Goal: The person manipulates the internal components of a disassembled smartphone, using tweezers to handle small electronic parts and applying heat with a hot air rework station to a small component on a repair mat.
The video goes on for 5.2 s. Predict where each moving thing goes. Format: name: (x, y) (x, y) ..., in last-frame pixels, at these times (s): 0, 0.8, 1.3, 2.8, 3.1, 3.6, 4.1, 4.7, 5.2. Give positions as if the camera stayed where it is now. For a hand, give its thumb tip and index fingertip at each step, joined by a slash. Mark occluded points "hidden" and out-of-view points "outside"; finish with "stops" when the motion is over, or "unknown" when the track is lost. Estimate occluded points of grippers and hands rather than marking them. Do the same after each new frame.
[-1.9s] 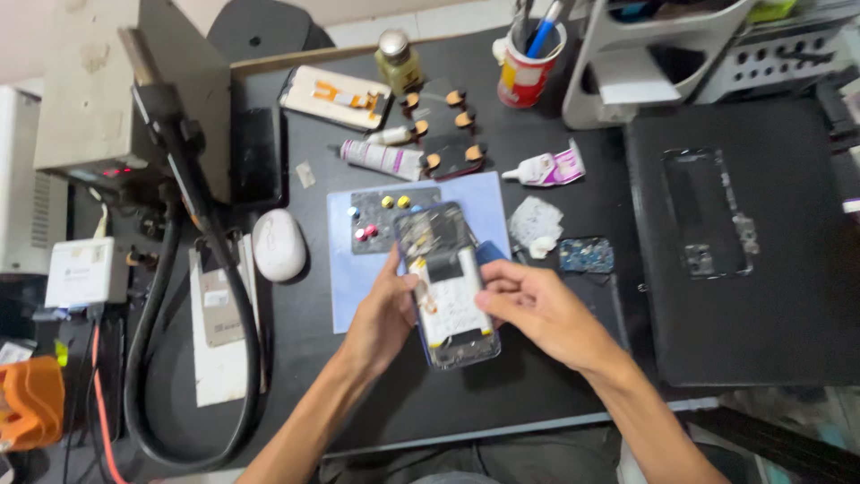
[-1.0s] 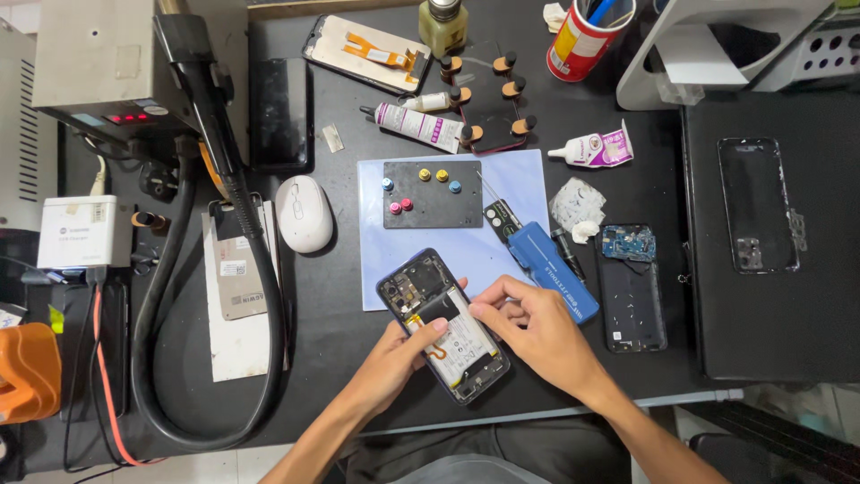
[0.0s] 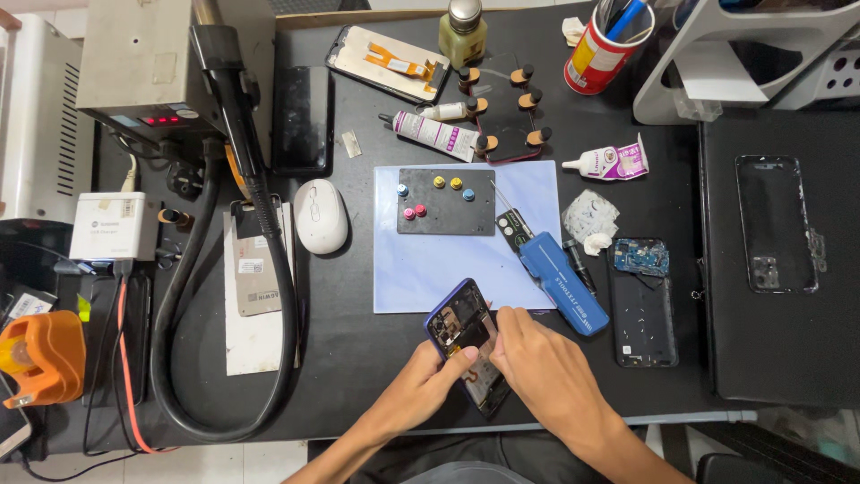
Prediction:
opened purple smartphone body: (469, 346) (459, 316) (569, 233) (627, 165) stops
black magnetic board holder plate: (446, 202) (446, 202) (446, 202) (459, 199) (452, 197) (452, 200) (452, 207) (439, 263) (436, 259)
small blue circuit board: hidden hidden hidden hidden hidden hidden (565, 300) (507, 307) (440, 299)
left hand: (475, 351)/(486, 349) (462, 330)/(478, 332) (487, 340)/(506, 304) (463, 241)/(444, 206) (447, 239)/(434, 167) (443, 244)/(436, 169) (442, 250)/(432, 180) (439, 304)/(430, 232) (431, 299)/(430, 272)
right hand: (496, 346)/(510, 334) (459, 375)/(494, 272) (561, 296)/(597, 223) (646, 259)/(647, 247) (644, 251)/(646, 247) (668, 240)/(665, 227) (579, 304)/(576, 296) (515, 299)/(515, 290) (449, 291)/(447, 274)

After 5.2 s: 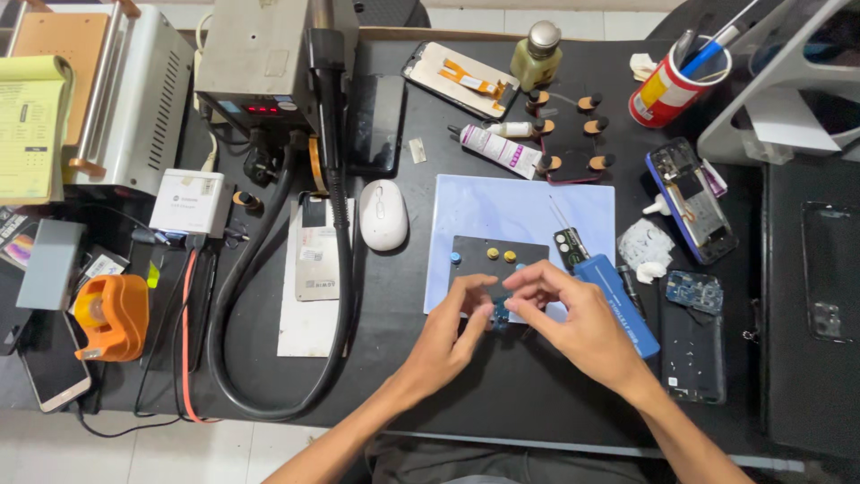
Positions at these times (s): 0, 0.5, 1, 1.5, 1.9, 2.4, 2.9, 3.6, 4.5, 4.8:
small blue circuit board: (500, 312) (487, 299) (490, 302) (504, 284) (485, 284) (484, 277) (481, 273) (484, 273) (496, 275) (520, 282)
pink magnetic pin: (493, 253) (493, 253) (493, 253) (493, 253) (493, 253) (471, 281) (472, 280) hidden hidden (472, 281)
pink magnetic pin: (492, 222) (492, 222) (492, 222) (492, 222) (461, 284) hidden hidden hidden hidden (463, 285)
left hand: (489, 311)/(491, 284) (483, 304)/(481, 271) (486, 311)/(485, 279) (444, 283)/(443, 257) (454, 285)/(455, 268) (462, 286)/(463, 272) (466, 279)/(466, 268) (478, 272)/(469, 271) (476, 276)/(472, 261) (471, 292)/(467, 271)
right hand: (512, 306)/(510, 288) (490, 326)/(496, 288) (491, 336)/(498, 291) (499, 310)/(508, 269) (485, 307)/(491, 265) (482, 300)/(489, 260) (482, 297)/(487, 258) (483, 296)/(483, 256) (498, 300)/(499, 256) (520, 305)/(523, 263)

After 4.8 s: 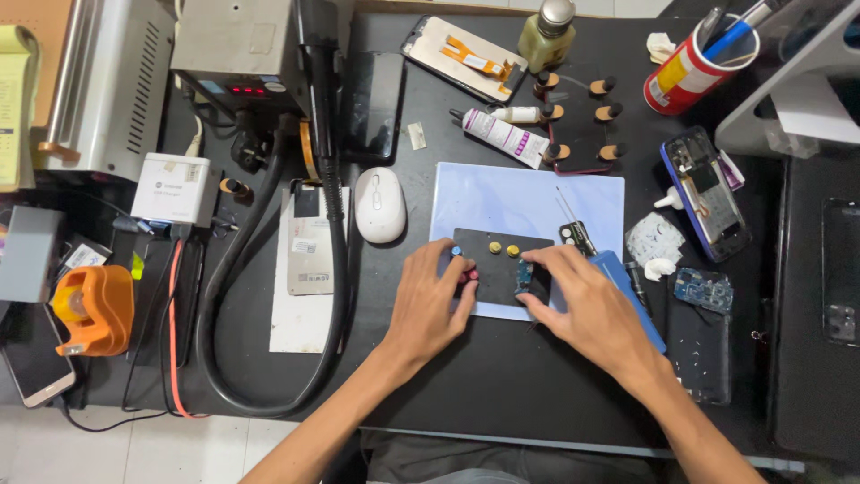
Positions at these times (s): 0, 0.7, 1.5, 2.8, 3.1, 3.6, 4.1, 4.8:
small blue circuit board: (524, 276) (518, 277) (508, 277) (507, 279) (503, 281) stops
pink magnetic pin: (473, 274) (480, 271) (496, 284) (493, 289) stops
left hand: (472, 286)/(467, 264) (482, 279)/(475, 268) (489, 296)/(489, 286) (484, 290)/(485, 249) (477, 287)/(494, 249) (490, 323)/(492, 250) (492, 318)/(494, 252) (488, 304)/(493, 251)
right hand: (523, 300)/(527, 255) (514, 301)/(524, 256) (511, 299)/(512, 255) (511, 302)/(511, 259) (509, 303)/(510, 258) (504, 306)/(507, 265) stops

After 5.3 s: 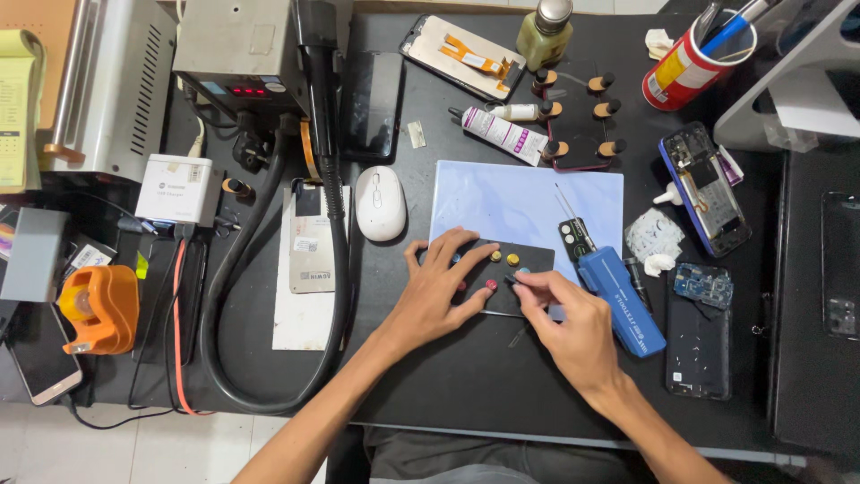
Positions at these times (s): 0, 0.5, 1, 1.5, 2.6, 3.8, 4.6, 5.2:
left hand: (489, 295)/(492, 249) (489, 298)/(483, 257) (489, 300)/(486, 278) (490, 300)/(487, 279) (491, 297)/(487, 280) (505, 303)/(493, 256) (500, 293)/(503, 251) (499, 292)/(500, 251)

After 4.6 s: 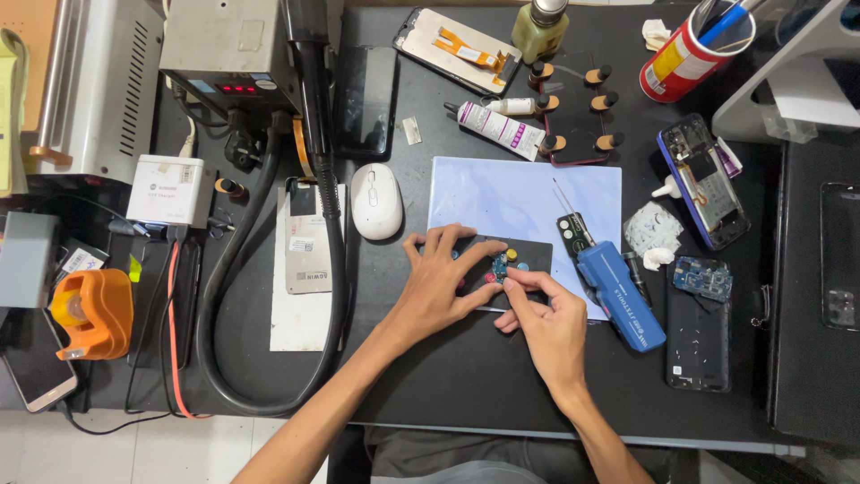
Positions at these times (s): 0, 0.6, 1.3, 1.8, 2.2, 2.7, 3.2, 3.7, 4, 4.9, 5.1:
black magnetic board holder plate: (501, 276) (497, 274) (491, 275) (486, 274) stops
small blue circuit board: (500, 266) (497, 267) (491, 269) (489, 268) (484, 269) stops
blue magnetic pin: (523, 266) (520, 266) (514, 265) (510, 263) (507, 263) (506, 261) (507, 262) (500, 303) (499, 304) (493, 264) (490, 265)
pink magnetic pin: (489, 278) (487, 276) (482, 279) (480, 278) (477, 279) stops
left hand: (497, 290)/(499, 248) (496, 289)/(496, 247) (491, 287)/(492, 247) (489, 288)/(487, 247) (488, 288)/(481, 245) stops
right hand: (510, 286)/(506, 273) (507, 303)/(526, 265) (491, 308)/(522, 264) (490, 309)/(516, 263) (488, 309)/(513, 262) (491, 309)/(512, 262) (489, 316)/(510, 253) (488, 315)/(498, 292) (504, 316)/(502, 297) (501, 274)/(500, 257) (497, 272)/(498, 259)

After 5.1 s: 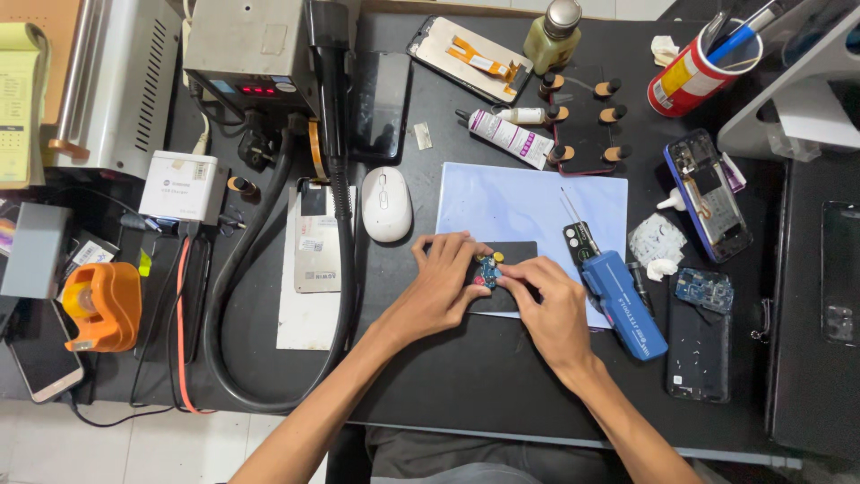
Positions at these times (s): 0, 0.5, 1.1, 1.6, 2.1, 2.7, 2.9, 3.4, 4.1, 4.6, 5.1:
yellow magnetic pin: (499, 255) (499, 255) (499, 258) (500, 255) (500, 250) (496, 302) (495, 300) (492, 291) stops
left hand: (489, 291)/(487, 251) (489, 291)/(487, 251) (489, 293)/(485, 252) (489, 293)/(484, 251) (488, 294)/(485, 254) (482, 292)/(485, 253) (482, 293)/(485, 254) (482, 294)/(485, 254) (450, 253)/(458, 207) (454, 250)/(470, 217) (494, 327)/(501, 245)
right hand: (504, 279)/(505, 266) (504, 278)/(507, 268) (506, 269)/(501, 253) (502, 271)/(506, 258) (503, 264)/(502, 244) (498, 314)/(501, 292) (500, 315)/(507, 292) (495, 299)/(508, 283) (440, 340)/(443, 303) (488, 321)/(515, 256) (632, 313)/(669, 275)

